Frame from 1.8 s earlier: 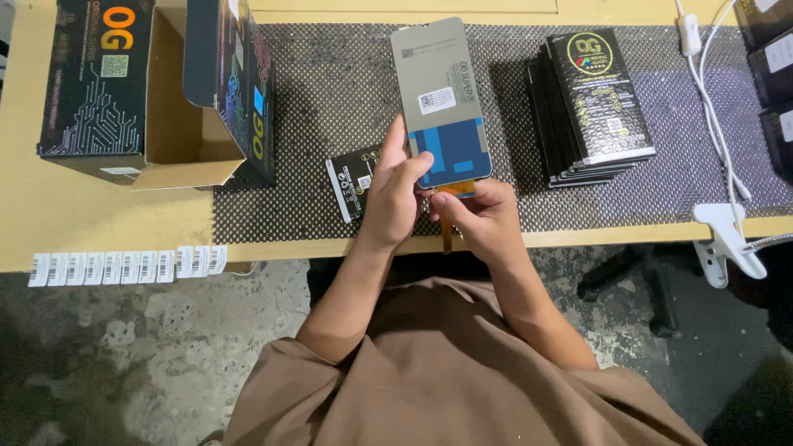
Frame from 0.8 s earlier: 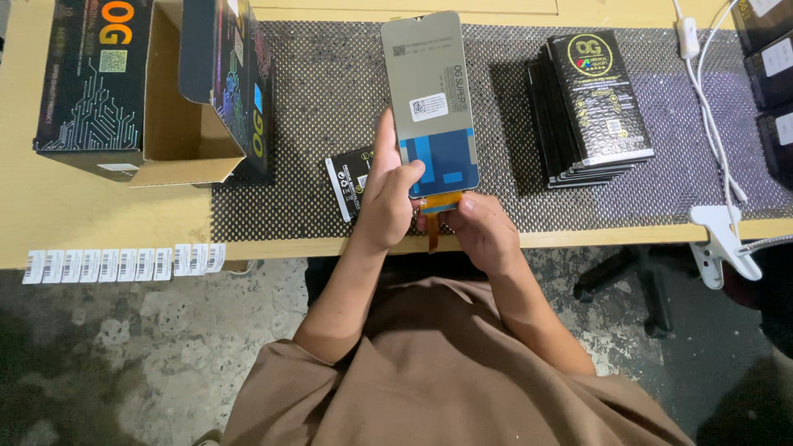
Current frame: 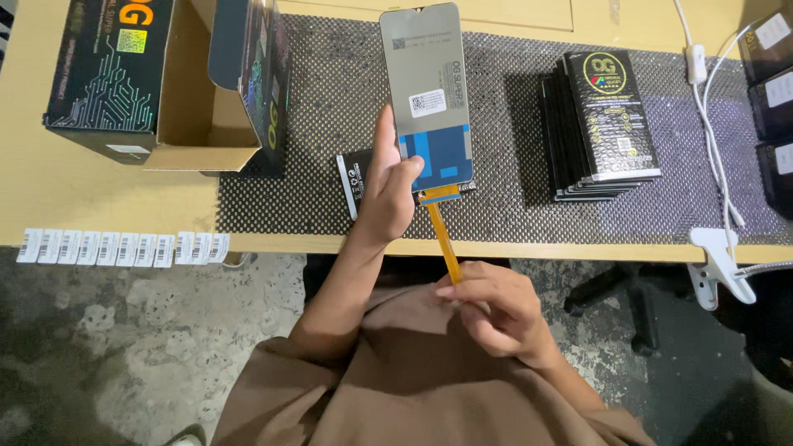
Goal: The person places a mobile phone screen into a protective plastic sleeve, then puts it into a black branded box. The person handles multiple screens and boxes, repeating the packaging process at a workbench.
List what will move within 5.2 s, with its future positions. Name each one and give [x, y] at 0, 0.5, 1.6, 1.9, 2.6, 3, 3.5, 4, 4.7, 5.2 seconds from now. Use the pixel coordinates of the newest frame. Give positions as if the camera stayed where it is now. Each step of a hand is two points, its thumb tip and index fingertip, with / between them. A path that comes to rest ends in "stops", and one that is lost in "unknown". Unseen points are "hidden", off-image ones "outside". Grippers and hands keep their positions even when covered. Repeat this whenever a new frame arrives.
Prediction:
phone screen with orange flex cable: [428, 99] [470, 137] [477, 148] [473, 149] [479, 135] [509, 139] [521, 153] [479, 113] [446, 100] [444, 106]
clear protective film with OG logo: hidden hidden hidden hidden [479, 135] [509, 139] [521, 153] [465, 164] [403, 209] [403, 250]
left hand: [416, 165]/[392, 103] [439, 216]/[434, 142] [445, 244]/[437, 154] [457, 241]/[445, 147] [461, 202]/[452, 144] [461, 225]/[459, 195] [469, 233]/[473, 208] [469, 207]/[460, 182] [449, 173]/[451, 167] [423, 173]/[439, 173]
right hand: [463, 308]/[441, 294] [454, 208]/[449, 191] [457, 214]/[459, 203] [486, 215]/[479, 203] [464, 202]/[469, 160] [511, 176]/[506, 152] [596, 97]/[606, 89] [469, 209]/[471, 205] [367, 281]/[362, 270] [392, 345]/[402, 346]

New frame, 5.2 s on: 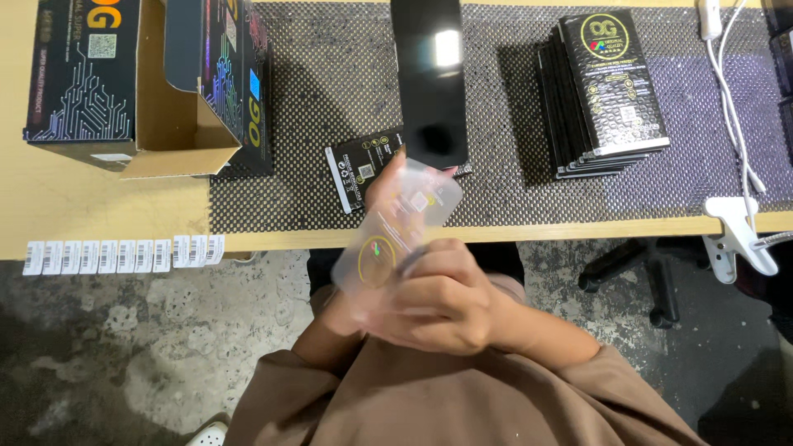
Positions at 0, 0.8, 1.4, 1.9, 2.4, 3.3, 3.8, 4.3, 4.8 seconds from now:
phone screen with orange flex cable: [431, 82] [491, 113] [477, 112] [466, 111] [449, 118] [480, 119] [489, 120] [477, 112] [455, 97]
clear protective film with OG logo: [394, 238] [507, 166] [539, 196] [536, 206] [534, 196] [500, 131] [496, 123] [477, 112] [455, 97]
left hand: [415, 156]/[432, 154] [459, 198]/[444, 146] [462, 206]/[427, 125] [463, 205]/[428, 128] [458, 204]/[421, 128] [459, 200]/[438, 132] [462, 204]/[441, 136] [451, 192]/[430, 124] [414, 164]/[410, 115]
right hand: [387, 335]/[398, 336] [607, 159]/[617, 144] [649, 177]/[645, 175] [651, 195]/[642, 194] [646, 176]/[640, 181] [589, 79]/[595, 84] [575, 55]/[577, 55] [623, 107]/[621, 131] [458, 205]/[446, 177]

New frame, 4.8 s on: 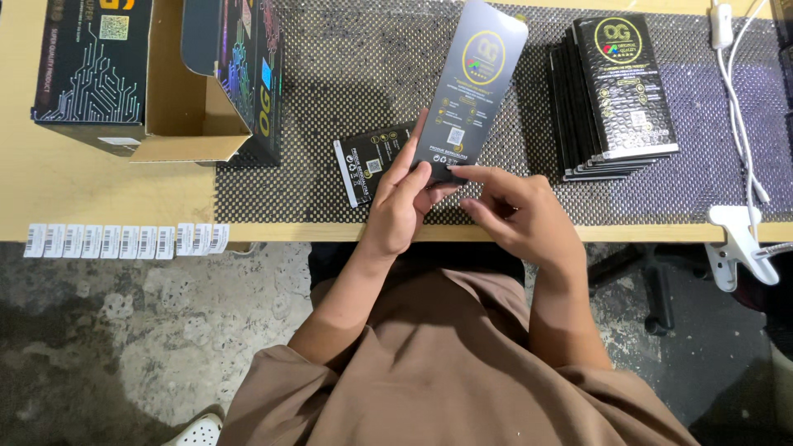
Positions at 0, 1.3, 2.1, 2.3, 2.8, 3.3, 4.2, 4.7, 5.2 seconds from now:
phone screen with orange flex cable: [471, 93] [483, 97] [465, 118] [466, 118] [482, 123] [496, 131] [461, 163] [457, 162] [446, 107]
clear protective film with OG logo: [471, 93] [483, 97] [465, 118] [466, 118] [482, 123] [496, 131] [461, 163] [457, 162] [446, 107]
left hand: [426, 159]/[424, 109] [431, 173]/[431, 121] [432, 166]/[438, 167] [420, 161]/[437, 160] [456, 175]/[462, 177] [459, 183]/[466, 178] [448, 125]/[446, 77] [421, 103]/[443, 87] [456, 188]/[433, 111]
right hand: [469, 202]/[458, 174] [479, 159]/[482, 141] [452, 174]/[455, 157] [455, 173]/[456, 154] [488, 151]/[480, 142] [514, 156]/[502, 171] [472, 184]/[468, 175] [472, 184]/[467, 171] [452, 162]/[451, 136]

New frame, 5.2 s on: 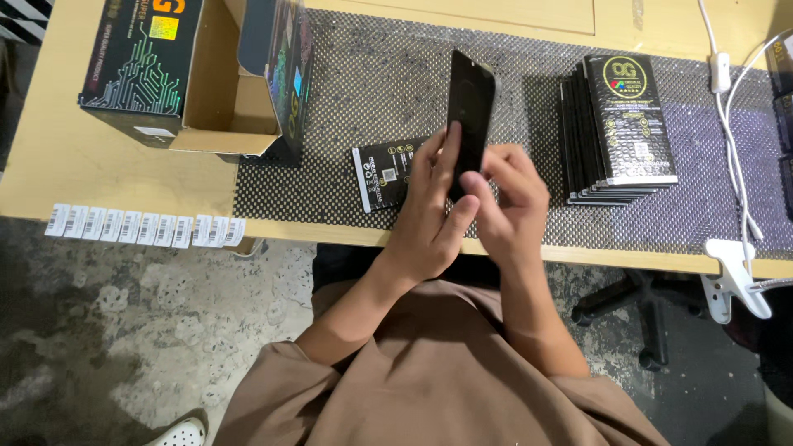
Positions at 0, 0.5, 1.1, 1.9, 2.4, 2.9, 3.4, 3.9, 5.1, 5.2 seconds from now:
phone screen with orange flex cable: [468, 124] [427, 125] [423, 130] [437, 130] [439, 140] [452, 151] [458, 156] [457, 155] [438, 151] [430, 145]
white barcode sticker: [234, 232] [234, 232] [234, 232] [245, 228] [227, 324] [484, 149] [454, 145] [449, 144] [430, 137] [423, 131]
left hand: [473, 199]/[456, 126] [428, 195]/[439, 129] [437, 207]/[450, 131] [443, 206]/[449, 127] [440, 216]/[443, 133] [447, 226]/[453, 163] [451, 219]/[458, 161] [447, 218]/[456, 169] [440, 223]/[446, 160] [434, 219]/[443, 154]
right hand: [469, 175]/[470, 152] [431, 273]/[431, 235] [358, 423]/[332, 403] [329, 241]/[306, 203] [274, 397]/[233, 332] [469, 142]/[494, 137] [442, 138]/[462, 131] [438, 140]/[470, 119] [498, 201]/[527, 179] [501, 241]/[507, 216]

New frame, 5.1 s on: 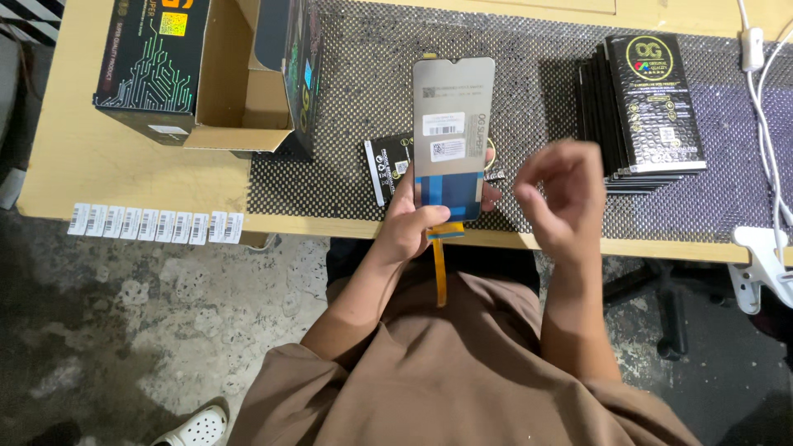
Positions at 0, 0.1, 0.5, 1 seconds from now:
phone screen with orange flex cable: [451, 140] [443, 133] [459, 138] [525, 146]
left hand: [454, 214]/[460, 149] [448, 210]/[456, 143] [457, 231]/[474, 146] [473, 220]/[499, 139]
right hand: [514, 190]/[545, 166] [517, 231]/[524, 205] [560, 289]/[520, 239] [511, 240]/[523, 171]

